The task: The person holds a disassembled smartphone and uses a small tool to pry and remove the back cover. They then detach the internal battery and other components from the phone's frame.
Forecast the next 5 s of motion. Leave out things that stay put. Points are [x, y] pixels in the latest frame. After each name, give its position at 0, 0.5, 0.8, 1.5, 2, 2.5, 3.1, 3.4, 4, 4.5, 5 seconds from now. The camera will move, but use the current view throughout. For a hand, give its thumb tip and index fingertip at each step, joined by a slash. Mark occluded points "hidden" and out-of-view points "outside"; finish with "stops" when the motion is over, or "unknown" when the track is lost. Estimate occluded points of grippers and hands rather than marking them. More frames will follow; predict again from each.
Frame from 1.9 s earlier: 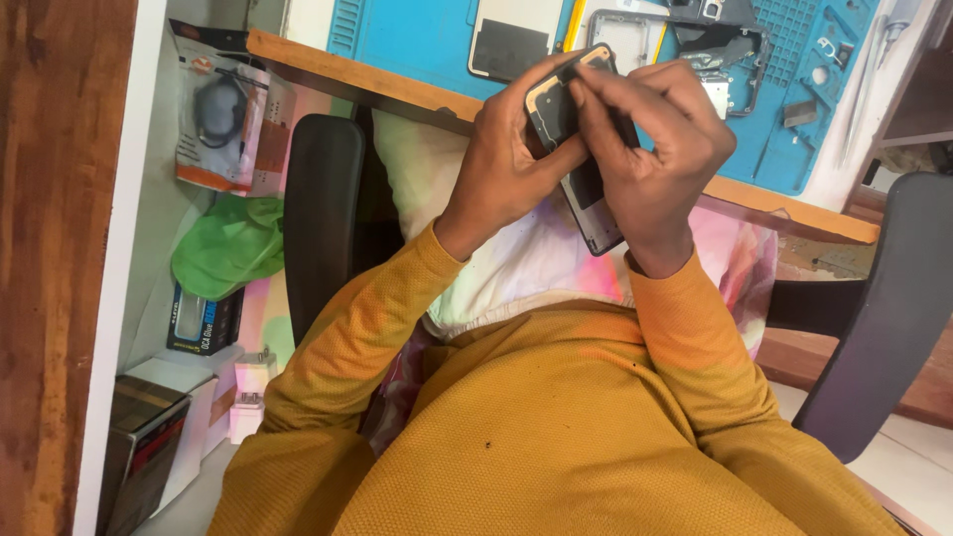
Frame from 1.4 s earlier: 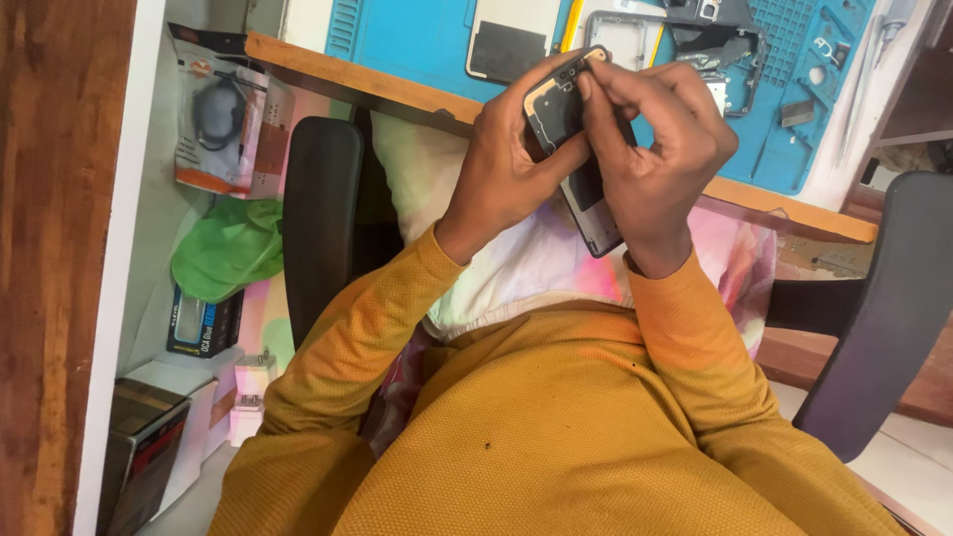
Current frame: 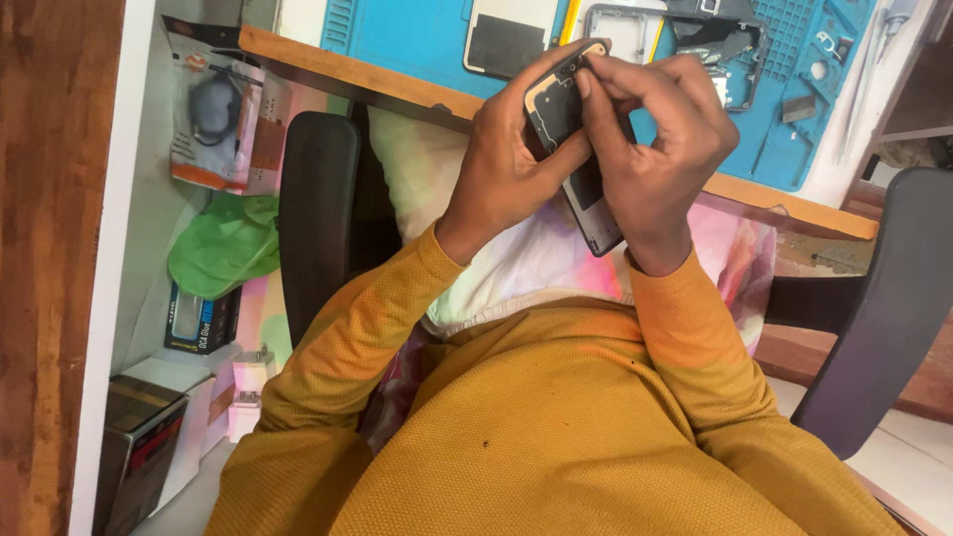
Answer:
small black pry tool: hidden hidden hidden hidden hidden [559, 79] [565, 79] [567, 79] [573, 78] [589, 69] [584, 72]
right hand: [584, 74]/[600, 57] [580, 75]/[593, 64] [585, 72]/[597, 55] [597, 68]/[608, 53] [591, 75]/[603, 63] [569, 91]/[581, 68] [587, 80]/[600, 59] [590, 79]/[603, 60] [582, 85]/[596, 67] [593, 82]/[607, 65] [590, 78]/[601, 66]

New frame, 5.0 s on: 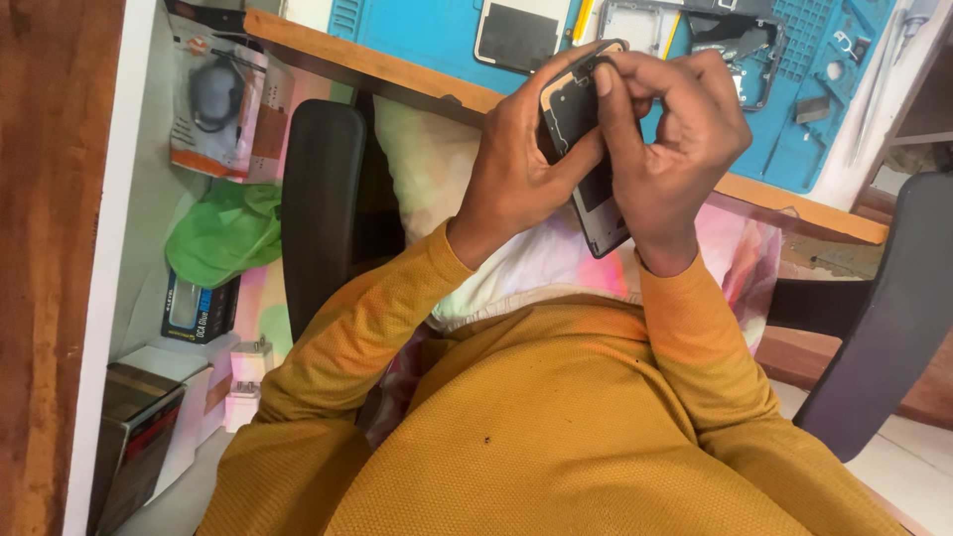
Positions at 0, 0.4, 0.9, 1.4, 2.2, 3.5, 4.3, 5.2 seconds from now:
small black pry tool: [595, 65] [591, 68] [601, 63] [612, 59] hidden [620, 61] [617, 62] [625, 59]
right hand: [601, 71]/[613, 59] [599, 74]/[612, 62] [604, 73]/[616, 61] [608, 71]/[618, 64] [604, 79]/[619, 64] [615, 78]/[625, 68] [613, 77]/[624, 68] [622, 75]/[632, 63]

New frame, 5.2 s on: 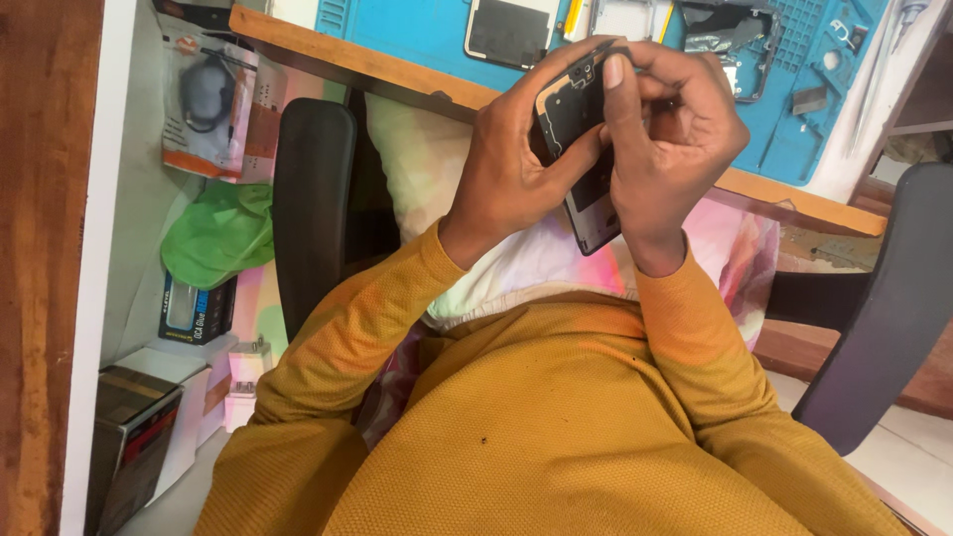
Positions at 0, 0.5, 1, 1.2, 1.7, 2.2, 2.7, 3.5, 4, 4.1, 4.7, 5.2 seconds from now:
small black pry tool: [618, 51] hidden hidden hidden hidden hidden hidden hidden [698, 32] [714, 33] [734, 20] [599, 61]
right hand: [616, 67]/[625, 55] [611, 67]/[622, 53] [620, 63]/[629, 51] [618, 68]/[626, 60] [615, 64]/[623, 60] [611, 68]/[619, 64] [614, 62]/[621, 59] [617, 63]/[627, 50] [720, 39]/[708, 21] [742, 37]/[716, 37] [728, 43]/[727, 26] [603, 73]/[620, 53]

